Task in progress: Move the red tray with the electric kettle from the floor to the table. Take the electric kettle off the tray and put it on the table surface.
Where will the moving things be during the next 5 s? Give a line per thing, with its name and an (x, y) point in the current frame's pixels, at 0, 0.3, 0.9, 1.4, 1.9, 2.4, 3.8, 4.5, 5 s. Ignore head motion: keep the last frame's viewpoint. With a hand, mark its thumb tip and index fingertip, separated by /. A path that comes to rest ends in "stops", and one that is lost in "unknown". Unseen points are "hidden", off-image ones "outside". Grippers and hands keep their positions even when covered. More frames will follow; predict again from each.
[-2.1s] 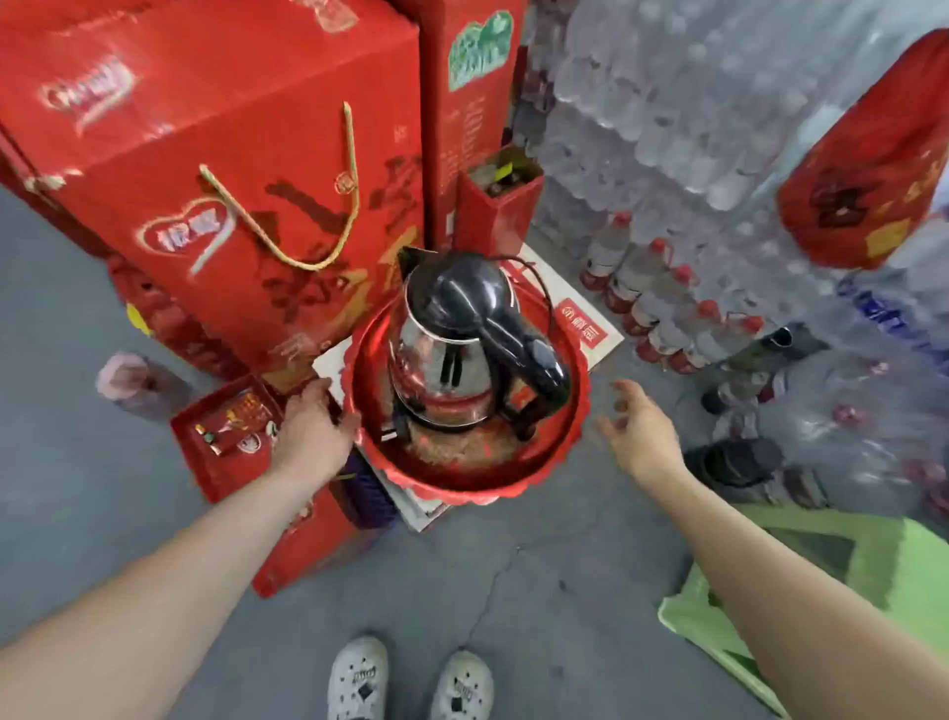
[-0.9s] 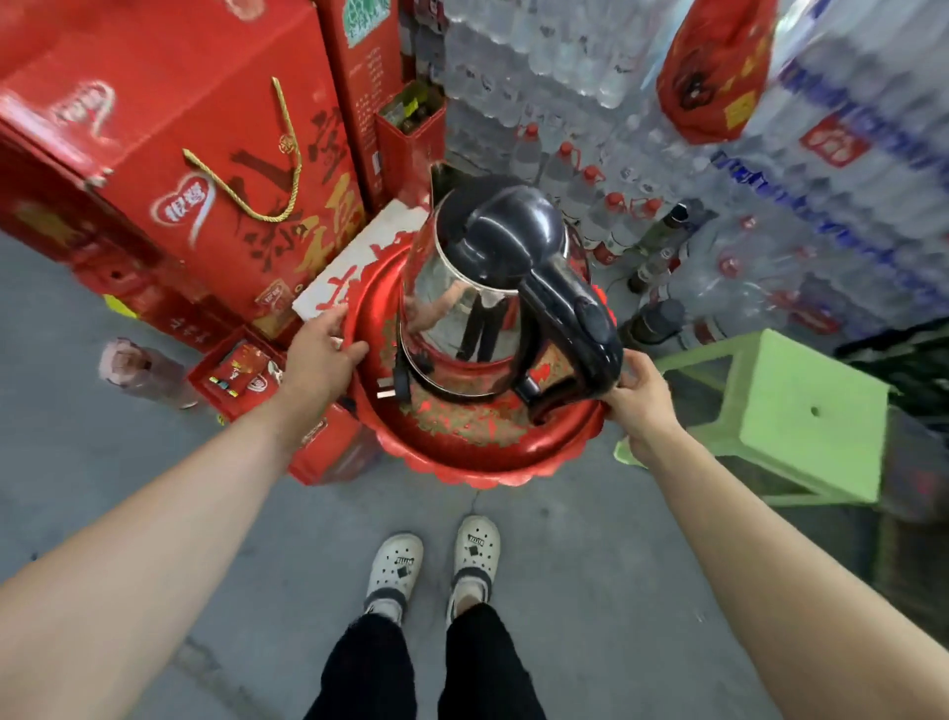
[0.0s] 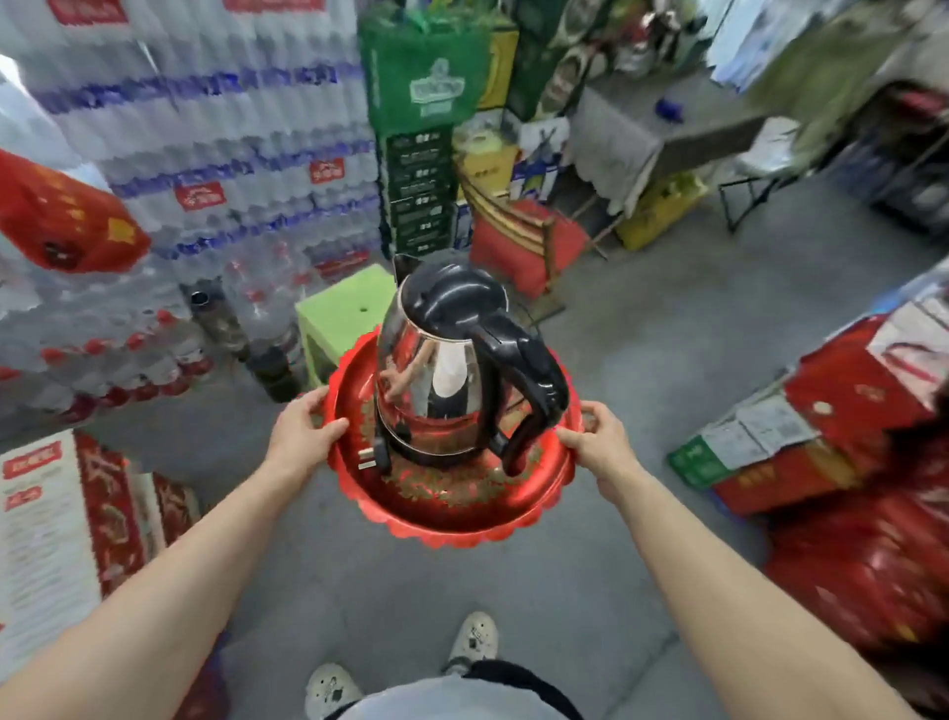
red round tray with black kettle base: (451, 430) (598, 387) (721, 278) (792, 206) (823, 149) (833, 118) (692, 102) (702, 78) (702, 80)
steel electric kettle with black handle: (448, 361) (619, 316) (763, 210) (836, 140) (862, 89) (866, 63) (708, 60) (726, 32) (750, 3)
left hand: (344, 430)/(333, 395) (512, 363)/(507, 333) (664, 236)/(656, 217) (747, 168)/(747, 156) (787, 118)/(785, 109) (806, 91)/(797, 84) (695, 95)/(682, 96) (709, 65)/(695, 50) (737, 33)/(710, 24)
right hand: (559, 439)/(566, 414) (707, 414)/(720, 391) (803, 309)/(822, 294) (870, 223)/(883, 217) (889, 157)/(899, 150) (891, 117)/(898, 111) (718, 77)/(716, 73) (731, 57)/(722, 47) (744, 29)/(740, 24)

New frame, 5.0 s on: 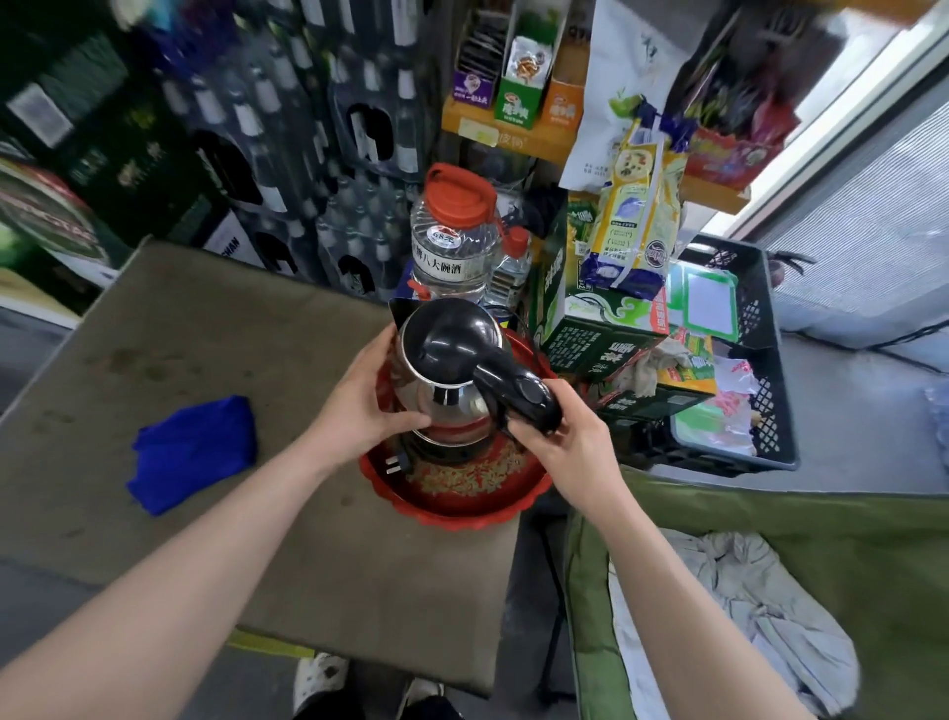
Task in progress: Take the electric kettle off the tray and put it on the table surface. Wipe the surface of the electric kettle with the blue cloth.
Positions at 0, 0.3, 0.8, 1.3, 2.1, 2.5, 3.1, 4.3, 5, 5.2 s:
steel electric kettle with black handle: (449, 371) (309, 335) (193, 307) (205, 306) (205, 306) (205, 306) (205, 306) outside hidden hidden
blue cloth: (193, 451) (193, 451) (193, 451) (210, 451) (64, 455) (78, 417) (314, 508) outside hidden hidden
left hand: (437, 419)/(405, 320) (339, 395)/(294, 288) (241, 363)/(234, 283) (207, 437)/(200, 390) (69, 393)/(78, 401) (48, 352)/(109, 394) (259, 398)/(272, 384) outside unknown
right hand: (510, 421)/(520, 393) (419, 387)/(425, 352) (309, 363)/(309, 334) (336, 385)/(379, 355) (106, 402)/(131, 412) (53, 436)/(83, 404) (289, 475)/(332, 471) outside unknown

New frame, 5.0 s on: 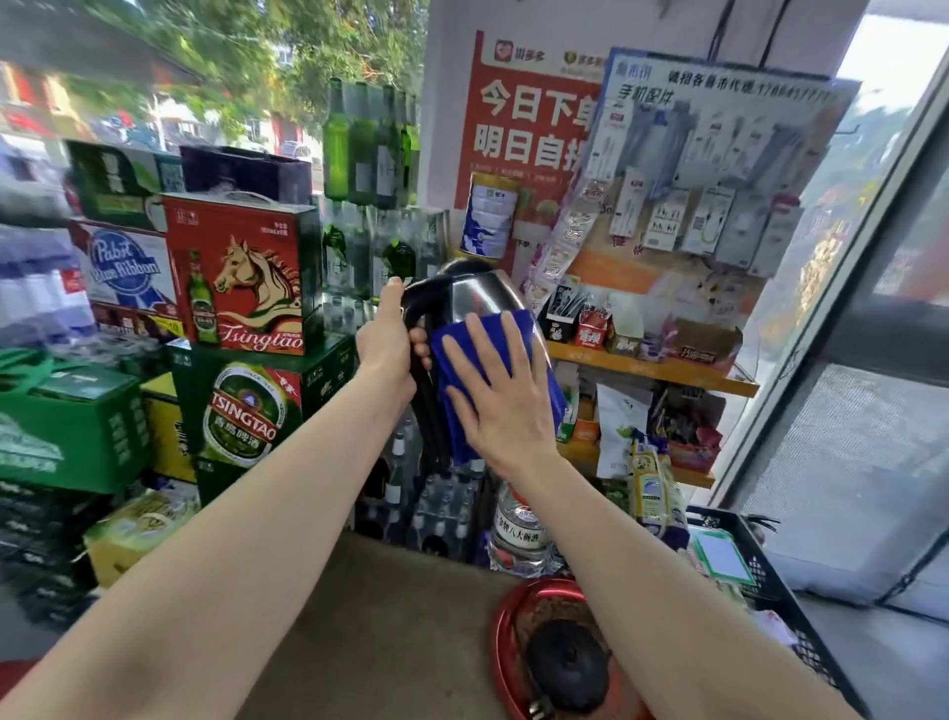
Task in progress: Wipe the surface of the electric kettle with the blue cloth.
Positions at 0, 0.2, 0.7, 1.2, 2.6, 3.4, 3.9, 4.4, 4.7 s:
steel electric kettle with black handle: (477, 356) (484, 380) (470, 388) (500, 372) (497, 391) (509, 372) (508, 379) (514, 385) (530, 404)
blue cloth: (489, 379) (485, 336) (481, 348) (521, 369) (510, 357) (522, 373) (525, 341) (524, 362) (527, 345)
left hand: (405, 281)/(426, 319) (418, 292)/(434, 330) (402, 302)/(421, 341) (423, 294)/(443, 333) (407, 322)/(429, 359) (411, 314)/(433, 346) (428, 299)/(447, 333) (440, 302)/(458, 336) (462, 309)/(477, 344)
right hand: (456, 386)/(456, 336) (499, 307)/(504, 270) (473, 336)/(490, 292) (487, 375)/(497, 323) (520, 341)/(525, 309) (493, 379)/(505, 328) (514, 328)/(530, 289) (496, 372)/(493, 326) (534, 333)/(540, 295)

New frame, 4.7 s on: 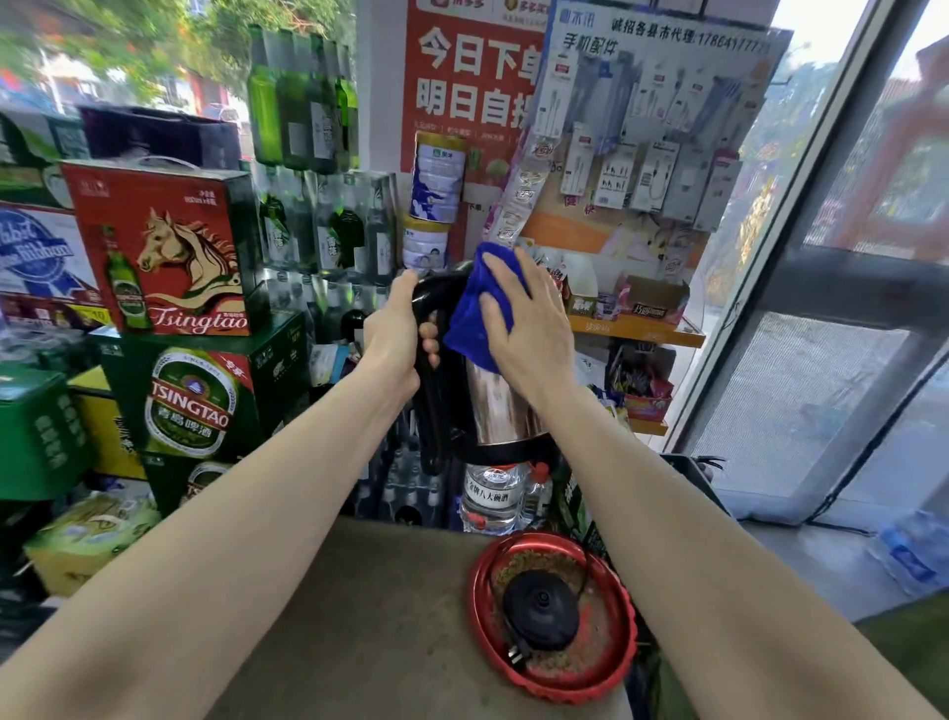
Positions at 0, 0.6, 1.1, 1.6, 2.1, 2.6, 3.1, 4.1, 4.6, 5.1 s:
steel electric kettle with black handle: (489, 367) (469, 344) (467, 346) (468, 369) (461, 362) (478, 378) (475, 401) (415, 572) stops
blue cloth: (483, 307) (477, 333) (472, 327) (465, 330) (459, 344) (493, 325) (484, 358) (472, 619) (456, 585) (359, 611)
left hand: (413, 274)/(431, 310) (383, 263)/(407, 301) (370, 279)/(398, 316) (380, 289)/(404, 327) (369, 290)/(394, 323) (386, 297)/(404, 335) (393, 324)/(411, 361) (416, 590)/(420, 591) (417, 602)/(408, 623) (350, 580)/(353, 584)
right hand: (490, 294)/(493, 255) (461, 340)/(459, 291) (447, 335)/(442, 286) (439, 330)/(438, 287) (462, 341)/(466, 297) (514, 294)/(514, 283) (501, 335)/(509, 314) (465, 601)/(473, 569) (450, 567)/(461, 547) (434, 568)/(441, 552)

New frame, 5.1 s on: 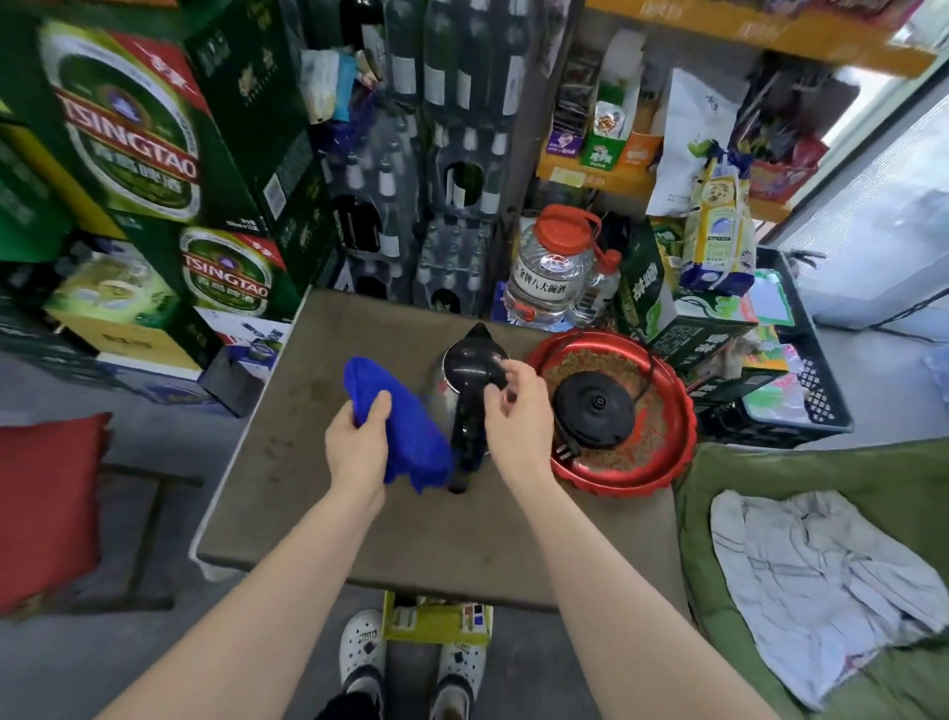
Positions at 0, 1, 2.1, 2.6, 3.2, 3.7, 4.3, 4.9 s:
blue cloth: (400, 426) (432, 363) (436, 363) (421, 377) (431, 377) (430, 388) (413, 382) (416, 381)
left hand: (387, 392)/(391, 396) (421, 372)/(423, 346) (427, 375)/(428, 346) (414, 385)/(418, 357) (428, 393)/(423, 361) (428, 403)/(421, 367) (401, 386)/(410, 358) (404, 387)/(411, 360)
right hand: (491, 384)/(499, 364) (452, 386)/(510, 351) (450, 397)/(510, 353) (476, 407)/(504, 353) (469, 400)/(502, 357) (474, 398)/(508, 357) (489, 407)/(491, 354) (484, 404)/(495, 353)

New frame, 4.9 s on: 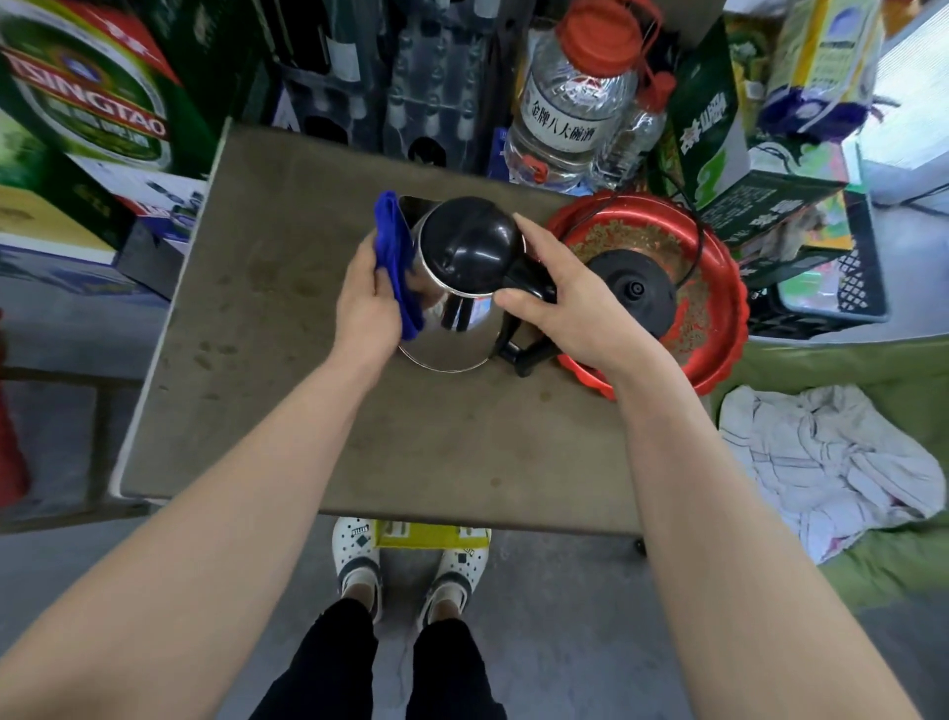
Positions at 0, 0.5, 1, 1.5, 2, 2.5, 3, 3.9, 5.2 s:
steel electric kettle with black handle: (461, 282) (460, 292) (460, 292) (431, 296) (436, 298) (432, 296) (432, 294) (436, 293) (420, 293)
blue cloth: (396, 261) (417, 376) (492, 417) (506, 320) (466, 383) (470, 353) (465, 327) (446, 368) (354, 410)
left hand: (379, 271)/(388, 230) (410, 383)/(415, 347) (476, 319)/(523, 192) (485, 287)/(465, 193) (474, 305)/(453, 195) (473, 302)/(453, 194) (472, 300)/(454, 194) (470, 302)/(454, 194) (320, 367)/(334, 361)
right hand: (502, 296)/(516, 216) (476, 363)/(490, 345) (508, 408)/(503, 403) (533, 309)/(537, 279) (487, 379)/(492, 347) (495, 344)/(509, 309) (484, 330)/(506, 284) (466, 366)/(493, 324) (493, 277)/(511, 232)

